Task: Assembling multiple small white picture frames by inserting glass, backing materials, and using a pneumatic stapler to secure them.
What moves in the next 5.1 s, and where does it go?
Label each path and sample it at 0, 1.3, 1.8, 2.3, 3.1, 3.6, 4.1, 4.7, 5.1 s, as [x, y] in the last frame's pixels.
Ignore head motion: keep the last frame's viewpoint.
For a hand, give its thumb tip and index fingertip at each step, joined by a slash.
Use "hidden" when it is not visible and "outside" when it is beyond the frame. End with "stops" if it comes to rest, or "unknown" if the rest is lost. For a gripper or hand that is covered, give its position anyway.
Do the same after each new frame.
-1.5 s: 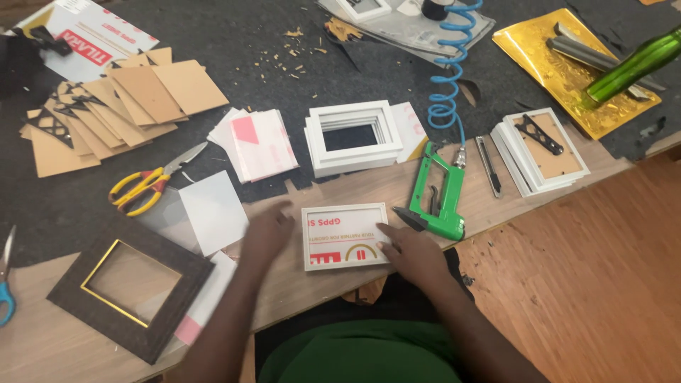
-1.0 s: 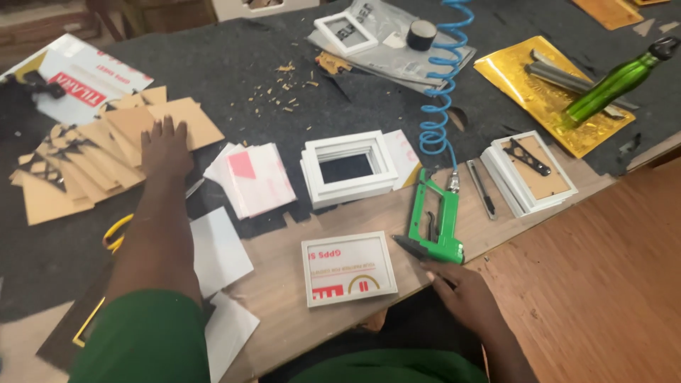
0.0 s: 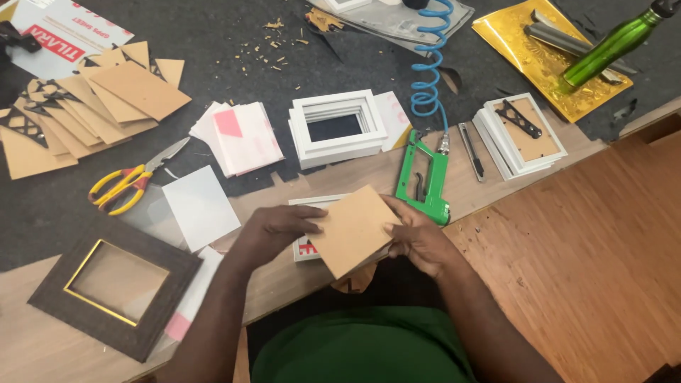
brown backing board with black stand: [352, 231] [348, 213] [333, 222] [335, 225] [336, 220] [343, 224] stops
green pneumatic stapler with blue coiled hose: [422, 181] [422, 181] [422, 181] [422, 181] [421, 178] [421, 178] [312, 191] [305, 196] [305, 193]
left hand: [307, 233]/[318, 222] [296, 226]/[290, 210] [296, 228]/[289, 207] [303, 230]/[290, 205] [302, 242]/[294, 219] [310, 234]/[303, 213] stops
right hand: [389, 220]/[375, 202] [374, 218]/[379, 191] [358, 224]/[366, 192] [358, 233]/[371, 206] [428, 176]/[437, 177] [417, 191]/[423, 170] [330, 205]/[326, 178] [327, 211]/[321, 179] [326, 209]/[325, 180]

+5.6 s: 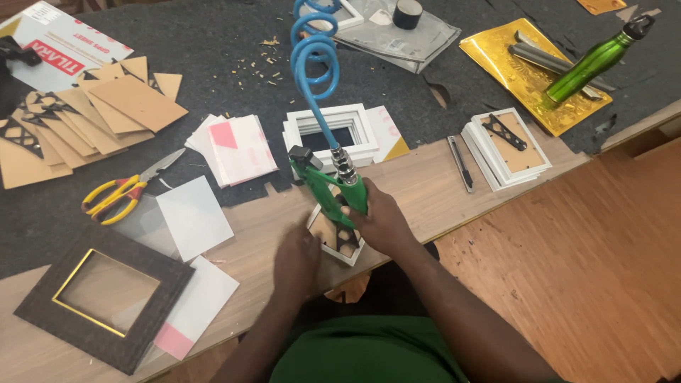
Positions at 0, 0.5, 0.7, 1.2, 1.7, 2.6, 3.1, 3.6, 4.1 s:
small white picture frame: [346, 223] [349, 220] [350, 219] [355, 219] [360, 220] [357, 222] [355, 221] [369, 228] [369, 228]
brown backing board with black stand: [345, 226] [348, 222] [350, 221] [355, 220] [360, 220] [357, 223] [355, 222] [371, 231] [371, 231]
green pneumatic stapler with blue coiled hose: [334, 189] [331, 197] [329, 202] [360, 163] [376, 159] [337, 174] [345, 176] [369, 176] [351, 199]
left hand: [320, 240]/[307, 211] [311, 225]/[313, 219] [312, 225]/[314, 219] [328, 210]/[327, 200] [338, 222]/[326, 189] [335, 221]/[324, 198] [333, 221]/[322, 199] [329, 187]/[323, 174] [307, 208]/[295, 177]
right hand: [343, 210]/[350, 188] [344, 215]/[351, 193] [342, 220]/[346, 199] [370, 183]/[373, 163] [385, 182]/[389, 157] [348, 182]/[346, 157] [356, 187]/[355, 163] [388, 195]/[379, 181] [423, 184]/[414, 216]

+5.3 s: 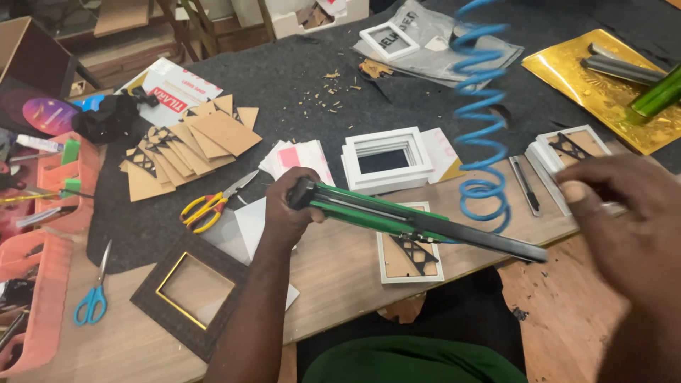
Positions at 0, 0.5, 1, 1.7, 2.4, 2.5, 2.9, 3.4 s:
green pneumatic stapler with blue coiled hose: [367, 213] [364, 209] [322, 198] [372, 201] [389, 230] [391, 230] [374, 233] [393, 227]
left hand: [326, 220]/[317, 185] [322, 210]/[319, 184] [247, 190]/[282, 166] [291, 191]/[316, 165] [344, 221]/[352, 199] [349, 222]/[353, 201] [325, 229]/[333, 206] [339, 217]/[350, 199]
right hand: [546, 209]/[555, 199] [431, 212]/[408, 191] [499, 318]/[484, 262] [565, 245]/[554, 215] [430, 234]/[425, 232] [436, 227]/[433, 225] [504, 190]/[508, 195] [541, 243]/[532, 277]

